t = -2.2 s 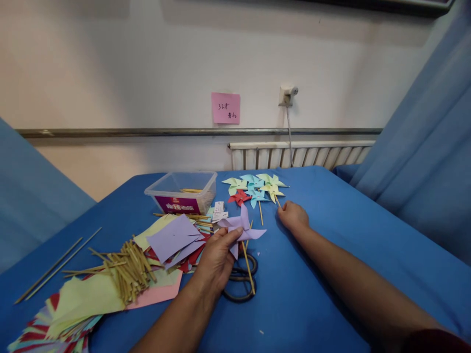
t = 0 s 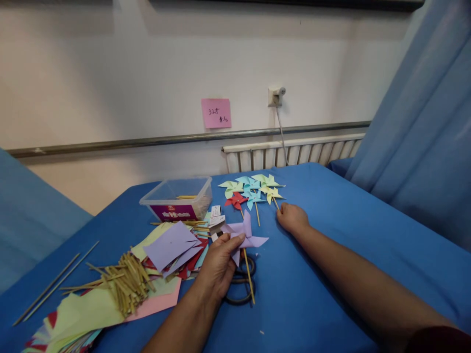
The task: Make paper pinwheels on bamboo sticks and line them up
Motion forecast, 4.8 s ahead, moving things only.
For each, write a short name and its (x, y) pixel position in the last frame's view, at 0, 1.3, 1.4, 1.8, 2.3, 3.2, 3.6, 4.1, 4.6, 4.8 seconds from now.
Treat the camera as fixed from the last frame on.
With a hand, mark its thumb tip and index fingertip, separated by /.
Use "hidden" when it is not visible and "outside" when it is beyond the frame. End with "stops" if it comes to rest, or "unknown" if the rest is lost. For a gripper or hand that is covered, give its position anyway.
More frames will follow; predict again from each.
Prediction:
purple paper pinwheel on bamboo stick: (244, 238) (247, 240) (247, 239) (247, 240) (248, 241) (241, 234) (234, 230) (272, 187) (283, 180) (281, 182)
left hand: (249, 236)/(243, 234) (251, 238)/(247, 235) (251, 238)/(247, 235) (252, 239)/(247, 236) (252, 240)/(248, 237) (245, 235)/(239, 231) (238, 230)/(231, 227) (241, 230)/(238, 222) (247, 237)/(245, 234) (248, 238)/(247, 235)
right hand: (279, 210)/(281, 213) (279, 211)/(281, 215) (280, 211)/(282, 214) (281, 213)/(283, 214) (282, 212)/(285, 213) (273, 230)/(277, 238) (245, 270)/(252, 267) (278, 215)/(279, 221) (293, 193)/(291, 196) (293, 194)/(292, 196)

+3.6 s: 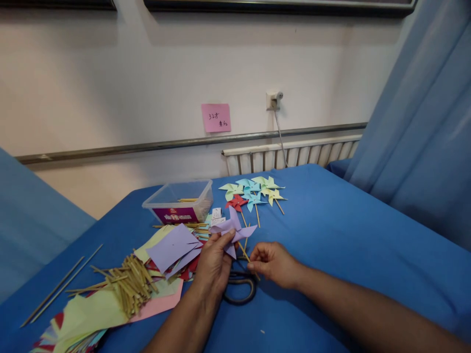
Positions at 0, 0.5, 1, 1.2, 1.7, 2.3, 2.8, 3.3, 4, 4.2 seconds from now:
purple paper pinwheel on bamboo stick: (235, 231) (271, 188) (283, 181) stops
purple paper square with diagonal cuts: (173, 247) (173, 247) (173, 247) (173, 247) (173, 247) (173, 247) (173, 247) (181, 244) (248, 221) (252, 229)
left hand: (239, 231)/(231, 228) (242, 231)/(239, 223) (247, 238)/(246, 235) (249, 239)/(247, 236) (250, 240)/(249, 237) (256, 245)/(252, 241) (225, 234)/(225, 228) (178, 263)/(181, 260) (233, 231)/(242, 229) (235, 239)/(243, 236)
right hand: (246, 270)/(252, 267) (277, 216)/(279, 222) (293, 194)/(291, 197) (293, 195)/(292, 198) (292, 193)/(293, 195) (287, 200)/(286, 201) (246, 239)/(241, 238) (243, 244)/(237, 245) (262, 213)/(245, 224) (249, 227)/(246, 220)

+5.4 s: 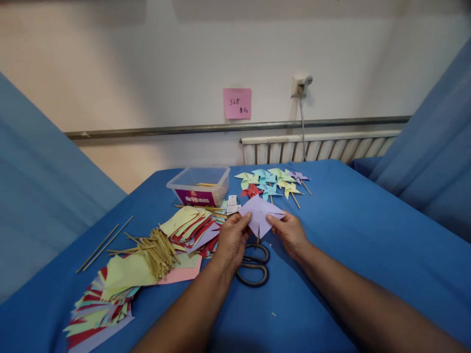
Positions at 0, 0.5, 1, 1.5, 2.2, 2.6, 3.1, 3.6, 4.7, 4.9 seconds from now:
purple paper square with diagonal cuts: (260, 214) (249, 215) (251, 216) (250, 217) (251, 217) (251, 219) (253, 217) stops
left hand: (254, 214)/(251, 216) (250, 213)/(248, 206) (254, 215)/(251, 208) (257, 219)/(252, 209) (259, 222)/(253, 209) (259, 223)/(253, 207) (262, 224)/(259, 210) (265, 222)/(264, 215) (270, 222)/(268, 222) (269, 222)/(267, 226)
right hand: (266, 217)/(267, 215) (267, 231)/(259, 215) (265, 228)/(261, 224) (265, 229)/(258, 227) (264, 229)/(260, 226) (263, 233)/(256, 232) (264, 229)/(265, 232) (271, 219)/(272, 225) stops

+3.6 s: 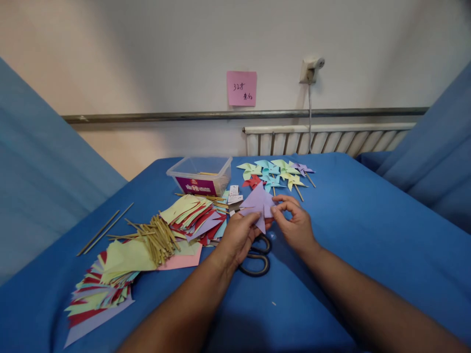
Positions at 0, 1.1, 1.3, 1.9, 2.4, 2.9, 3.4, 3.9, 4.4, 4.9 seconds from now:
purple paper square with diagonal cuts: (259, 206) (257, 208) (257, 208) (268, 218) (269, 218) (270, 208) (271, 207) (268, 209) (267, 211) (263, 210)
left hand: (266, 212)/(266, 206) (272, 212)/(269, 213) (270, 213)/(268, 216) (273, 222)/(272, 219) (272, 221)/(270, 218) (268, 211)/(268, 214) (269, 210)/(271, 217) (268, 211)/(261, 218) (269, 214)/(264, 214) (264, 213)/(261, 211)
right hand: (273, 209)/(273, 216) (272, 210)/(272, 217) (270, 211)/(272, 217) (273, 209)/(267, 210) (268, 216)/(264, 210) (272, 206)/(270, 201) (273, 206)/(272, 201) (272, 208)/(268, 203) (268, 211)/(267, 206) (269, 214)/(271, 201)

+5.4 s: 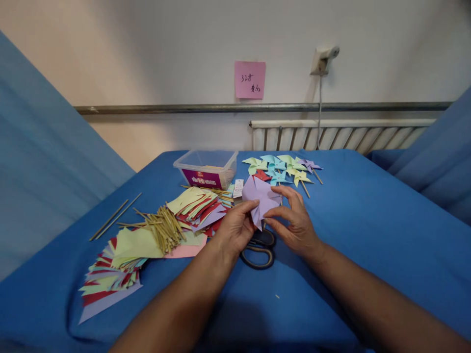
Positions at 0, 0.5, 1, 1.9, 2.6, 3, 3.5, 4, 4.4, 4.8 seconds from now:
purple paper square with diagonal cuts: (262, 200) (265, 203) (265, 204) (267, 206) (272, 216) (275, 206) (271, 206) (265, 203) (268, 203) (269, 206)
left hand: (262, 203)/(262, 193) (271, 208)/(259, 212) (273, 209)/(259, 213) (272, 211)/(263, 214) (271, 220)/(266, 222) (276, 209)/(274, 205) (270, 207)/(268, 203) (264, 204)/(262, 198) (271, 207)/(267, 210) (274, 209)/(269, 209)
right hand: (268, 220)/(265, 217) (274, 210)/(276, 215) (274, 210)/(276, 216) (273, 209)/(277, 205) (270, 217)/(271, 203) (276, 203)/(283, 197) (277, 205)/(284, 191) (272, 215)/(270, 214) (277, 210)/(279, 215) (278, 208)/(279, 214)

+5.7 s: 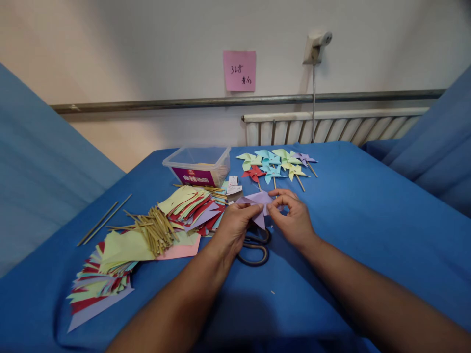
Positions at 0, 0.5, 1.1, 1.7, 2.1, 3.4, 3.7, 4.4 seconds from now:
purple paper square with diagonal cuts: (261, 205) (264, 219) (266, 201) (253, 197) (254, 200) (262, 203) (262, 203) (264, 210)
left hand: (267, 206)/(265, 207) (262, 223)/(261, 220) (269, 205)/(265, 204) (253, 199)/(252, 192) (253, 201)/(253, 192) (265, 207)/(262, 210) (266, 208)/(262, 211) (268, 214)/(261, 217)
right hand: (269, 205)/(272, 211) (265, 219)/(263, 202) (267, 200)/(276, 192) (270, 209)/(269, 190) (261, 217)/(258, 214) (268, 208)/(270, 213) (268, 209)/(270, 214) (263, 210)/(268, 198)

